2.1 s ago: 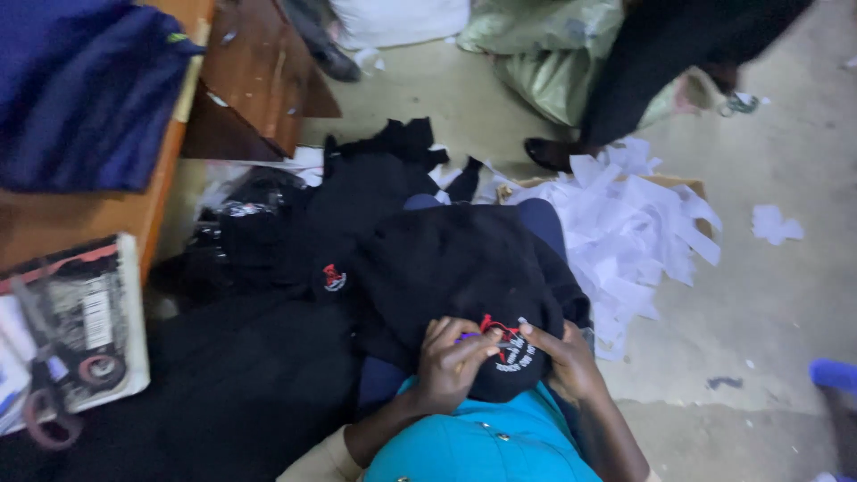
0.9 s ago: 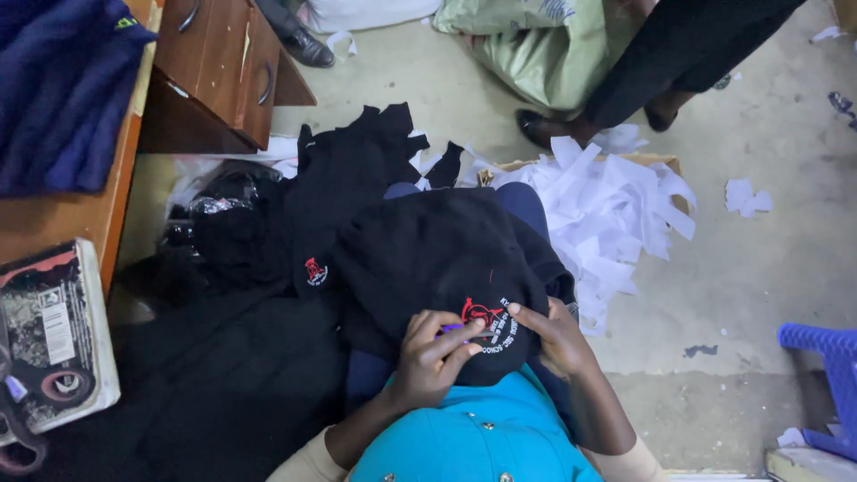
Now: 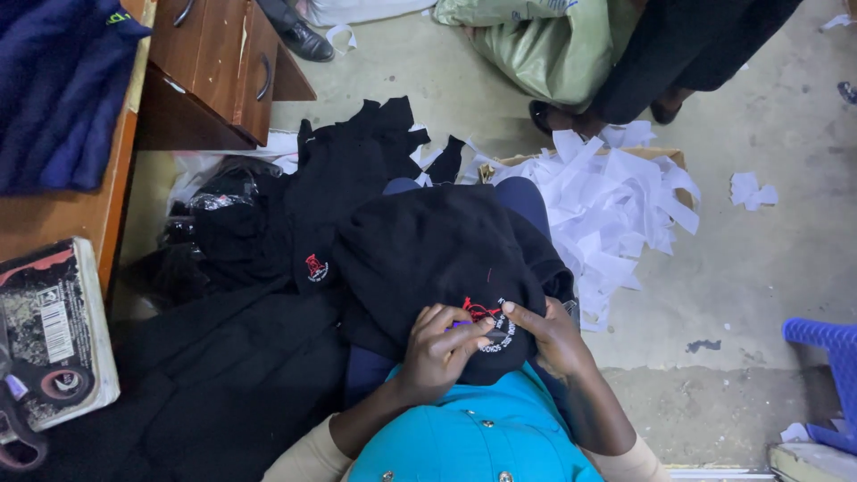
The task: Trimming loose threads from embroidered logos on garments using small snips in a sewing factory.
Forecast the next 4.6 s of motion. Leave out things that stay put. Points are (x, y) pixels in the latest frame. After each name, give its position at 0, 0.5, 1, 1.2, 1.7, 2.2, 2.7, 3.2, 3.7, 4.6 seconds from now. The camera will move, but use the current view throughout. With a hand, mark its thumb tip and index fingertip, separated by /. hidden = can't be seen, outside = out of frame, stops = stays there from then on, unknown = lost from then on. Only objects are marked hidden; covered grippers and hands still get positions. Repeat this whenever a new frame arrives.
purple-handled thread snips: (469, 328) (468, 328) (459, 330) (458, 333) (461, 335) (461, 331) (467, 327) (465, 327) (465, 325) (433, 308)
left hand: (484, 343)/(490, 322) (483, 341)/(487, 321) (470, 337)/(475, 316) (468, 348)/(472, 326) (476, 356)/(484, 334) (474, 354)/(484, 333) (482, 345)/(488, 335) (483, 346)/(491, 334) (483, 344)/(489, 333) (441, 302)/(454, 307)

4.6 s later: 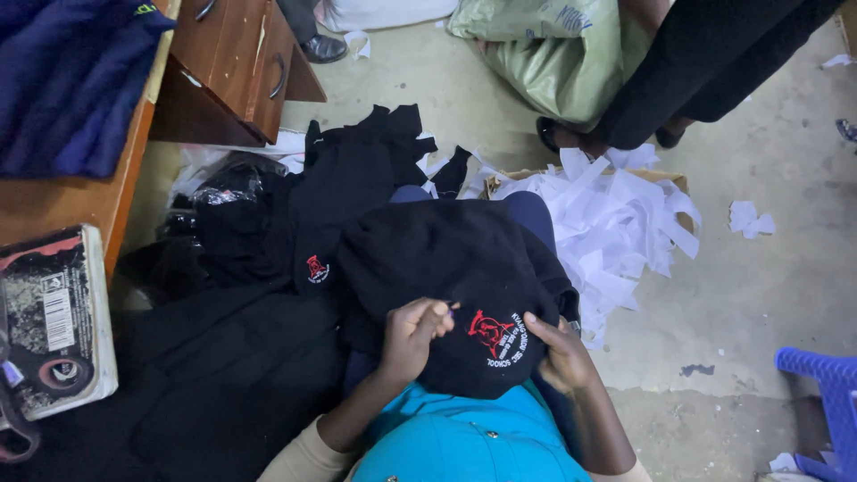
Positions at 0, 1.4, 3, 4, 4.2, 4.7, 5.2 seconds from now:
purple-handled thread snips: (441, 316) (425, 317) (223, 263) (355, 256) (452, 341) (339, 336) (445, 334)
black sweater with red and white logo: (453, 285) (508, 321) (574, 320) stops
black sweater with red and white logo: (339, 202) (339, 202) (253, 188) (342, 177) (392, 258) (442, 300) (435, 290)
left hand: (450, 311)/(461, 316) (420, 293)/(419, 290) (242, 245)/(223, 210) (458, 266)/(467, 278) (502, 344)/(506, 330) (379, 345)/(401, 333) (460, 330)/(471, 286)
right hand: (527, 312)/(515, 307) (631, 312)/(651, 299) (463, 304)/(440, 298) (467, 260)/(437, 288) (475, 254)/(449, 262) (523, 323)/(531, 295) (527, 399)/(540, 400)

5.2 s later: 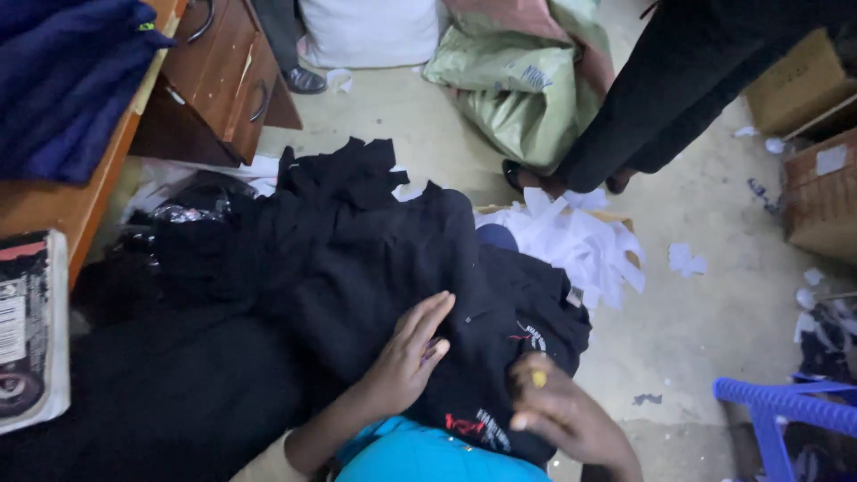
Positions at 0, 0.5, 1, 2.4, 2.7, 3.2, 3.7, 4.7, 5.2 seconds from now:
purple-handled thread snips: (428, 352) (420, 373) (455, 378) (461, 394) (459, 390) stops
left hand: (443, 348)/(454, 305) (454, 377)/(454, 359) (466, 385)/(473, 341) (457, 404)/(468, 373) (456, 402)/(466, 370) (454, 400)/(470, 377) (453, 390)/(464, 361) (453, 389)/(459, 375) (452, 387)/(460, 375)
right hand: (510, 414)/(522, 415) (521, 424)/(495, 376) (514, 331)/(494, 323) (498, 357)/(484, 340) (499, 357)/(485, 338) (499, 356)/(484, 339) (492, 372)/(485, 343) (505, 354)/(497, 339) (507, 356)/(500, 342)

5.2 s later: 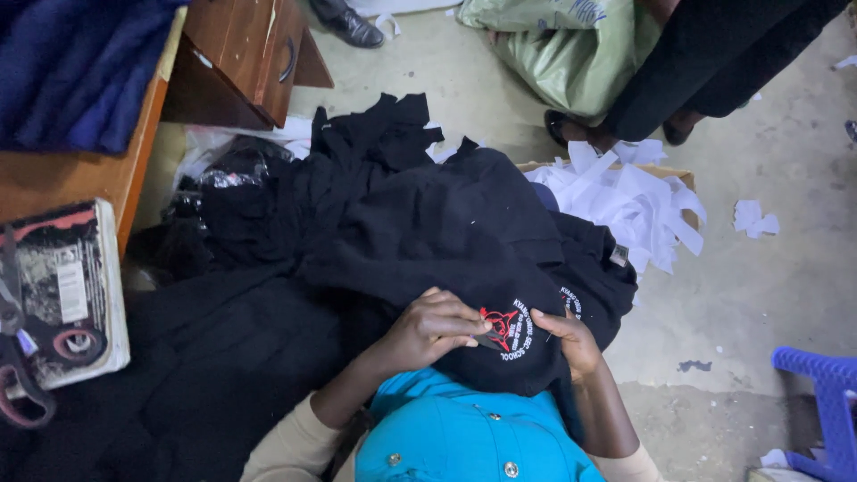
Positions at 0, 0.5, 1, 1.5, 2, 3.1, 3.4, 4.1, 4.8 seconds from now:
right hand: (536, 313)/(530, 299) (536, 314)/(529, 302) (526, 316)/(526, 297) (521, 318)/(523, 304) (516, 323)/(519, 315) (518, 332)/(510, 309) (516, 331)/(511, 310) (514, 326)/(518, 319) (510, 326)/(516, 322)

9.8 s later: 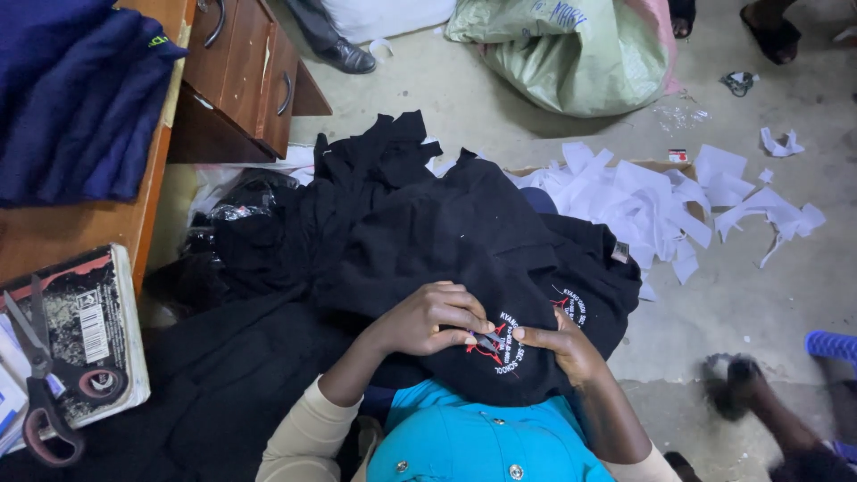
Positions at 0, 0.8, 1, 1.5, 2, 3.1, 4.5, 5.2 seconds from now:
purple-handled thread snips: (483, 340) (476, 356) (472, 360) (474, 358) (470, 357) (467, 349) (483, 343) (480, 337)
left hand: (479, 342)/(484, 334) (478, 365)/(493, 340) (479, 369)/(492, 341) (479, 367)/(492, 342) (480, 365)/(492, 342) (479, 355)/(493, 339) (477, 349)/(493, 337) (477, 347)/(495, 336)
right hand: (512, 329)/(520, 324) (519, 333)/(509, 307) (520, 334)/(511, 309) (521, 333)/(511, 311) (523, 332)/(513, 308) (519, 331)/(510, 301) (512, 330)/(522, 321) (510, 329)/(522, 323)

